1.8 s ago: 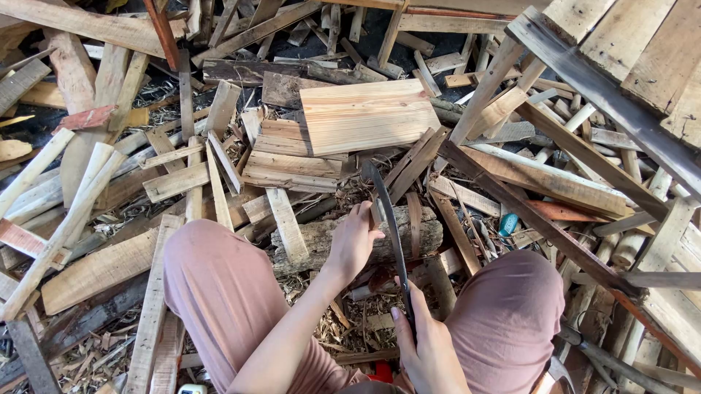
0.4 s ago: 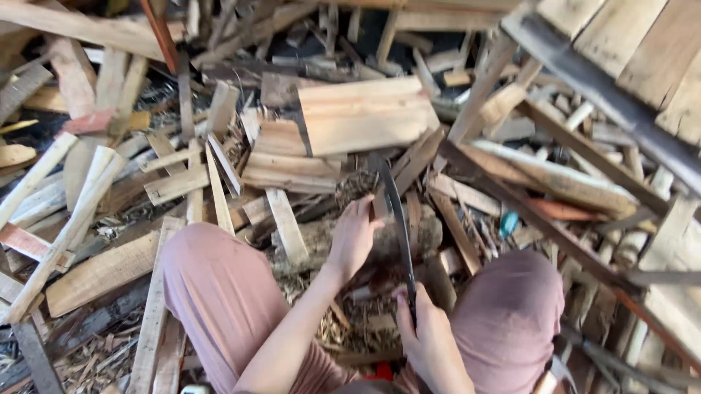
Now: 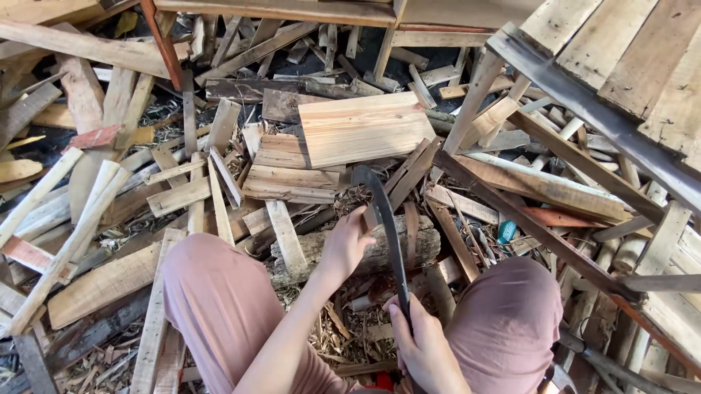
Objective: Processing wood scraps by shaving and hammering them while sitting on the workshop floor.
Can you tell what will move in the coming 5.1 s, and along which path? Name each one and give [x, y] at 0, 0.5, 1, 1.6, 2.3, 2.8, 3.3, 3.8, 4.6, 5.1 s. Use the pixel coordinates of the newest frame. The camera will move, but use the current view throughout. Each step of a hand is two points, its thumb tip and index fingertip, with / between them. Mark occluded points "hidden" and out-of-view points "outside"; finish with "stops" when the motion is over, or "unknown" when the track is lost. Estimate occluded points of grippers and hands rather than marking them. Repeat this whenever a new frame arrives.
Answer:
dark hooked machete: [394, 246] [384, 246] [379, 245] [384, 236] [387, 237] [392, 236] [399, 239] [391, 241] [383, 234] [387, 225]
long pale wooden stick: [286, 238] [286, 238] [284, 221] [273, 256] [147, 157] [311, 161] [398, 137] [384, 197] [384, 185] [389, 133]
left hand: [372, 238]/[375, 224] [336, 194]/[345, 224] [302, 236]/[273, 224] [287, 261]/[291, 267] [219, 317]/[218, 304] [278, 292]/[276, 266] [251, 270]/[255, 243] [258, 256]/[248, 255] [276, 234]/[282, 212] [273, 201]/[272, 180]
right hand: [391, 311]/[387, 313] [388, 320]/[389, 313] [391, 321]/[390, 315] [393, 310]/[393, 303] [395, 311]/[399, 304] [400, 311]/[402, 306] [406, 301]/[409, 304] [402, 304]/[402, 306] [396, 298]/[396, 297] [401, 289]/[400, 294]

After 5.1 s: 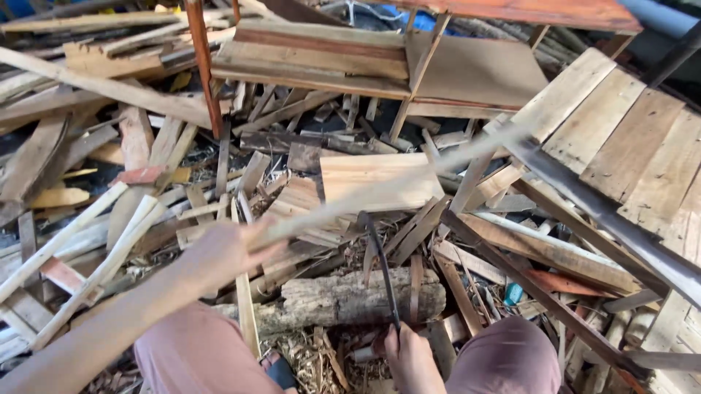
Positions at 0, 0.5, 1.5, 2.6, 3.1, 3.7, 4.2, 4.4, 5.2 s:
dark hooked machete: [384, 271] [395, 258] [384, 269] [372, 265] [375, 270] [379, 260] [380, 257] [381, 260] [385, 261]
long pale wooden stick: [383, 188] [371, 182] [285, 173] [318, 194] [329, 228] [310, 172] [307, 139] [325, 196] [316, 154]
left hand: [277, 242]/[279, 224] [282, 263]/[276, 257] [222, 257]/[196, 279] [245, 280]/[241, 260] [266, 281]/[258, 265] [244, 248]/[237, 223] [265, 242]/[260, 238] [267, 255]/[261, 239] [266, 246]/[265, 246]
right hand: [394, 337]/[393, 342] [399, 321]/[399, 332] [391, 328]/[394, 339] [381, 319]/[385, 329] [382, 313]/[393, 310] [387, 316]/[394, 321] [388, 315]/[395, 318] stops

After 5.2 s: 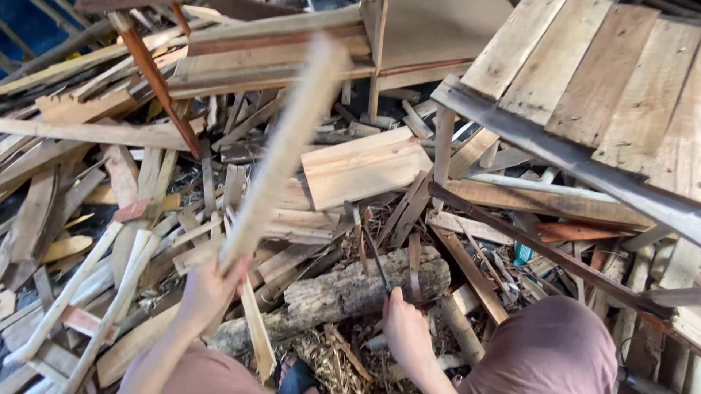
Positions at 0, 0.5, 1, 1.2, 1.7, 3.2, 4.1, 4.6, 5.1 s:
dark hooked machete: [375, 252] [368, 252] [372, 255] [365, 255] [344, 266] [347, 280] [326, 260] [338, 228] [323, 265]
short brown wood slat: [361, 243] [361, 243] [361, 243] [361, 243] [317, 247] [327, 248] [317, 248] [323, 251] [316, 247]
long pale wooden stick: [279, 159] [316, 227] [307, 236] [279, 169] [260, 234] [263, 211] stops
left hand: [246, 262]/[246, 262] [283, 289]/[272, 294] [269, 298]/[261, 291] [259, 278]/[258, 281] [272, 226]/[272, 208] [311, 225]/[311, 195] [299, 230]/[288, 202] [296, 238]/[262, 207] [294, 239]/[257, 210]
right hand: [388, 302]/[397, 310] [382, 296]/[390, 306] [383, 301]/[392, 310] [378, 300]/[386, 308] [363, 305]/[372, 311] [355, 315]/[362, 322] [334, 305]/[339, 309] [344, 281]/[349, 287] [340, 303]/[342, 304]

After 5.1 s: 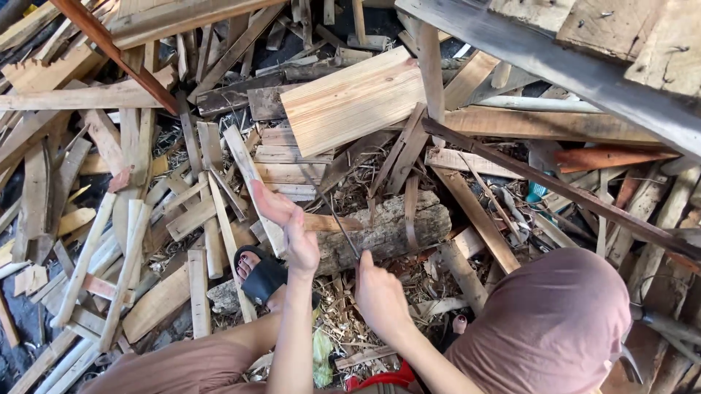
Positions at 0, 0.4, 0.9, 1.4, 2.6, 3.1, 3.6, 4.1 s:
dark hooked machete: [344, 230] [347, 230] [359, 231] [337, 216] [329, 227] [319, 231] [338, 245] [331, 241]
short brown wood slat: [323, 222] [328, 222] [325, 229] [332, 228] [314, 230] [318, 228] [312, 230] [307, 229]
left hand: [301, 212]/[255, 183] [308, 210]/[260, 183] [261, 216]/[284, 209] [289, 214]/[308, 220] [241, 223]/[264, 226] [246, 220]/[269, 226] [244, 219]/[268, 228] [228, 218]/[253, 227]
right hand: [367, 270]/[369, 270] [364, 269]/[371, 271] [373, 273]/[381, 281] [357, 271]/[367, 271] [357, 283]/[363, 277] [348, 284]/[357, 272] [361, 281]/[364, 262] [356, 280]/[360, 264]

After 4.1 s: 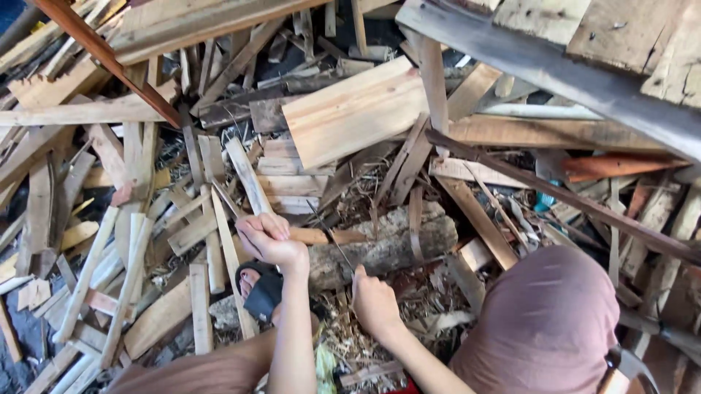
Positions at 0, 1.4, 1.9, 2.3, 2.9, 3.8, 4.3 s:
dark hooked machete: [337, 246] [323, 235] [342, 221] [339, 214] [368, 241] stops
short brown wood slat: [314, 235] [323, 222] [322, 220] [324, 220] stops
left hand: [236, 226]/[261, 234] [248, 201]/[271, 209] [252, 194]/[272, 205] [260, 193]/[280, 204] [280, 186]/[295, 203] [280, 186]/[279, 188] [283, 182]/[279, 184]
right hand: [363, 286]/[366, 270] [358, 300]/[359, 273] [365, 289]/[368, 261] [358, 273]/[370, 261] [379, 284]/[384, 268] [379, 276]/[383, 273] [370, 270]/[377, 265]

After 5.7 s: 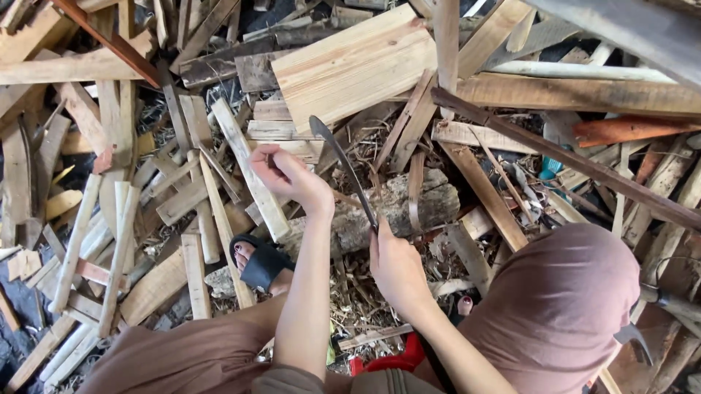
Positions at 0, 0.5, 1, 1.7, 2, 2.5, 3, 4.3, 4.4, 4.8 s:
dark hooked machete: [353, 181] [358, 210] [368, 225] [418, 303] [418, 303] [418, 303] [418, 303] [409, 227] [406, 223] [384, 198]
short brown wood slat: [342, 198] [344, 200] [337, 201] [352, 233] [384, 254] [413, 267] [386, 215] [360, 214] [363, 218] [367, 209]
left hand: [280, 148]/[277, 148] [291, 150]/[293, 151] [288, 159]/[288, 161] [212, 206]/[200, 210] [280, 176]/[275, 189] [430, 280]/[439, 226] [394, 175]/[395, 168] [319, 169]/[344, 191] [321, 168]/[346, 155] [327, 165]/[337, 148]
right hand: [374, 238]/[382, 222] [366, 247]/[373, 242] [387, 257]/[389, 245] [408, 253]/[427, 217] [410, 334]/[402, 295] [434, 256]/[437, 236] [409, 244]/[432, 221] [412, 240]/[409, 242] [411, 242]/[408, 244] [407, 253]/[400, 249]

